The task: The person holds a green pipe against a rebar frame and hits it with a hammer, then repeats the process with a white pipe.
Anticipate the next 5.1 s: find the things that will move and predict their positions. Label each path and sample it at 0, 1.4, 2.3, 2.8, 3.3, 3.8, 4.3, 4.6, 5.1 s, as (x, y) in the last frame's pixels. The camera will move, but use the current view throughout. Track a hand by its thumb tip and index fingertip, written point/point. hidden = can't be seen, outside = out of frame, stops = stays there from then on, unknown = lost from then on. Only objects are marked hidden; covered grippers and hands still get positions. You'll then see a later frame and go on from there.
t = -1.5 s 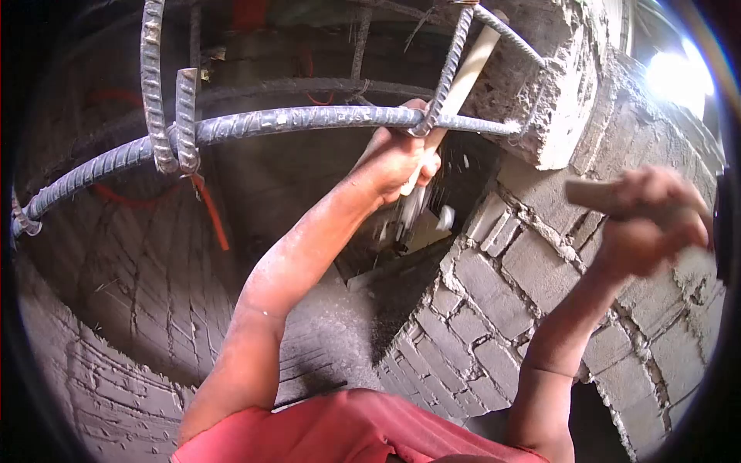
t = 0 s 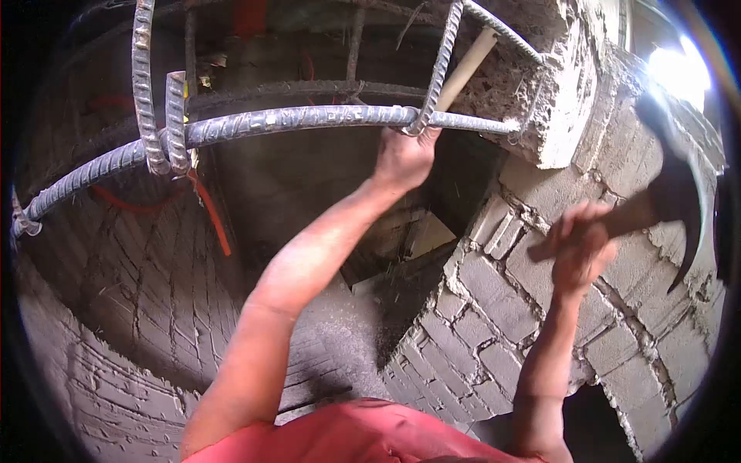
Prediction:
claw hammer with wooden handle: (631, 214) (519, 312) (482, 359) (549, 300) (607, 187) (597, 116) (616, 113) (690, 170) (703, 223)
white pipe with nail tip: (455, 84) (463, 111) (427, 204) (533, 135) (517, 102) (524, 94) (532, 86) (533, 85) (584, 104)
left hand: (441, 117)/(429, 128) (445, 149)/(422, 162) (421, 232)/(430, 257) (527, 184)/(508, 197) (518, 137)/(506, 159) (526, 131)/(522, 163) (539, 127)/(540, 161) (541, 126)/(542, 162) (575, 144)/(577, 165)
right hand: (602, 232)/(577, 216) (503, 326)/(487, 311) (478, 368)/(464, 362) (545, 313)/(521, 301) (607, 209)/(572, 189) (601, 139)/(586, 142) (619, 130)/(604, 145) (662, 157)/(632, 141) (712, 238)/(688, 190)

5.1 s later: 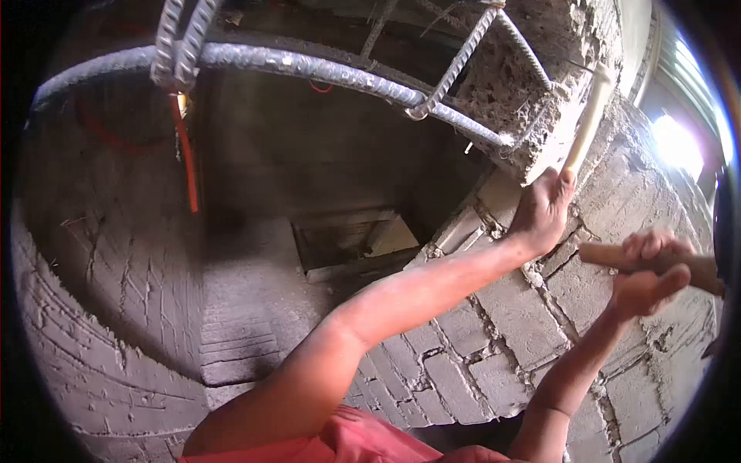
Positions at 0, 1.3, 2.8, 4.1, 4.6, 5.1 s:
claw hammer with wooden handle: (677, 266) (595, 252) (639, 248) (622, 178) (640, 186) (640, 216)
white pipe with nail tip: (582, 137) (517, 125) (548, 119) (550, 118) (539, 111) (537, 112)
left hand: (565, 170)/(562, 191) (508, 151)/(473, 168) (561, 143)/(513, 161) (556, 137)/(520, 159) (546, 133)/(499, 160) (540, 131)/(498, 154)
right hand: (685, 280)/(667, 234) (588, 251)/(570, 220) (645, 260)/(605, 236) (622, 179)/(593, 184) (634, 197)/(605, 185) (645, 219)/(599, 200)

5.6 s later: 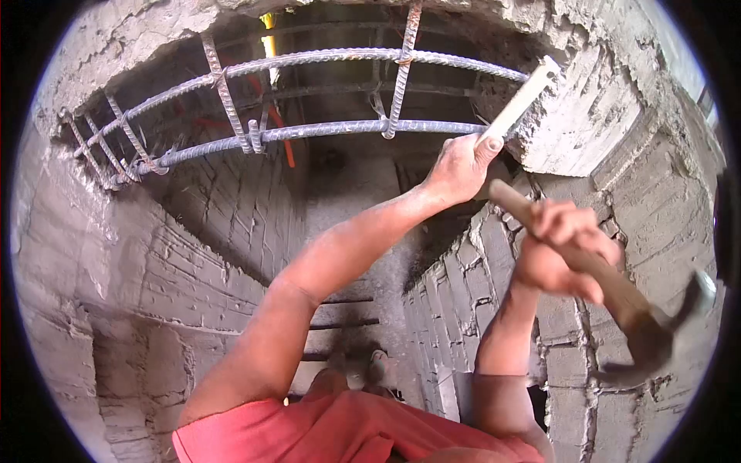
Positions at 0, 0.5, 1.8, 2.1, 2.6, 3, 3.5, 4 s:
claw hammer with wooden handle: (602, 278) (559, 155) (556, 150) (634, 289) (618, 258) (598, 202) (512, 131) (559, 149)
white pipe with nail tip: (512, 111) (513, 116) (513, 111) (514, 109) (514, 108) (509, 112) (493, 129) (507, 108)
left hand: (500, 136)/(486, 148) (505, 140)/(489, 154) (505, 135)/(485, 157) (498, 135)/(485, 161) (496, 137)/(483, 167) (491, 136)/(482, 160) (487, 131)/(478, 159) (482, 131)/(475, 167)
right hand: (558, 212)/(542, 192) (569, 190)/(544, 186) (565, 199)/(547, 188) (635, 328)/(625, 259) (599, 232)/(576, 203) (595, 229)/(556, 183) (527, 149)/(505, 159) (569, 168)/(539, 165)

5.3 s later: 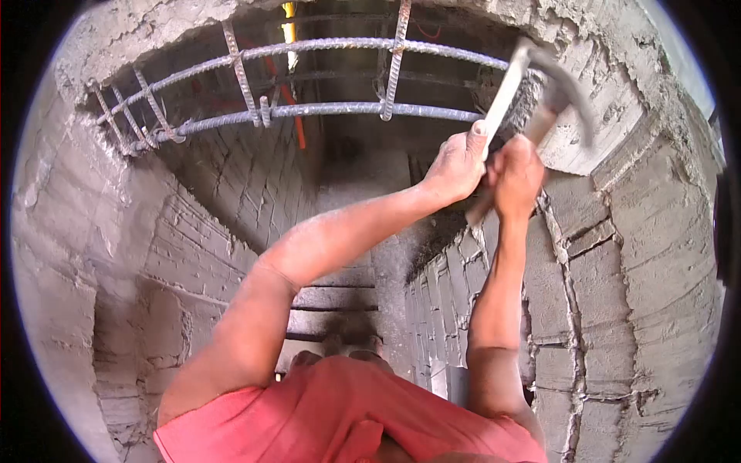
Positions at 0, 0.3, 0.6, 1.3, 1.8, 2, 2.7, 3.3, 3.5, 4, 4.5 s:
claw hammer with wooden handle: (533, 131) (651, 299) (515, 320) (455, 326) (442, 336) (433, 339) (484, 290) (466, 281) (466, 284) (457, 296) (450, 211)
white pipe with nail tip: (500, 104) (517, 106) (456, 134) (455, 118) (466, 95) (464, 93) (467, 90) (457, 117) (455, 122) (439, 153) (420, 88)
left hand: (484, 123)/(473, 158) (495, 136)/(488, 167) (439, 164)/(431, 158) (451, 143)/(453, 154) (452, 123)/(461, 145) (450, 121)/(455, 145) (463, 120)/(459, 142) (443, 142)/(431, 150) (436, 146)/(425, 149) (415, 171)/(402, 166) (382, 107)/(358, 101)
right hand: (548, 164)/(533, 156) (655, 365)/(665, 301) (502, 323)/(494, 299) (438, 331)/(442, 342) (428, 337)/(434, 347) (419, 338)/(425, 347) (468, 302)/(471, 297) (454, 287)/(453, 285) (454, 292)/(453, 286) (452, 296)/(442, 292) (462, 223)/(429, 203)

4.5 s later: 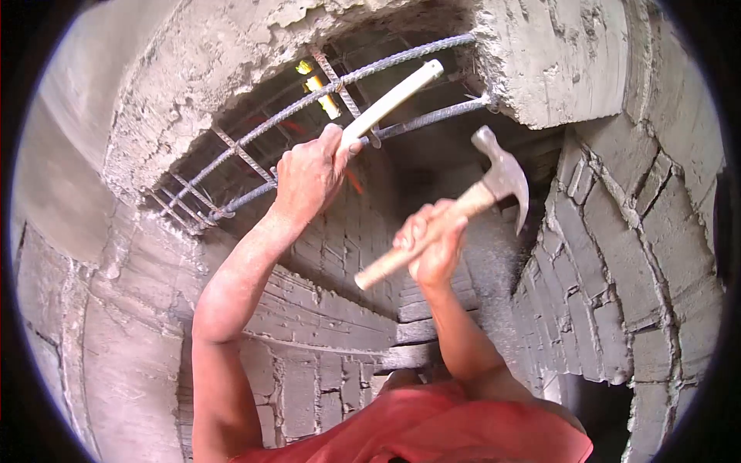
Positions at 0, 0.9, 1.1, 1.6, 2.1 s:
claw hammer with wooden handle: (457, 212) (435, 216) (412, 150) (421, 157) (447, 187)
white pipe with nail tip: (380, 109) (373, 88) (376, 89) stops
left hand: (354, 140)/(333, 145) (358, 109)/(324, 114) (360, 110)/(328, 116) (366, 109)/(339, 118) (366, 113)/(341, 122)
right hand: (472, 220)/(435, 211) (455, 225)/(416, 191) (435, 159)/(392, 152) (438, 149)/(399, 152) (453, 180)/(421, 176)

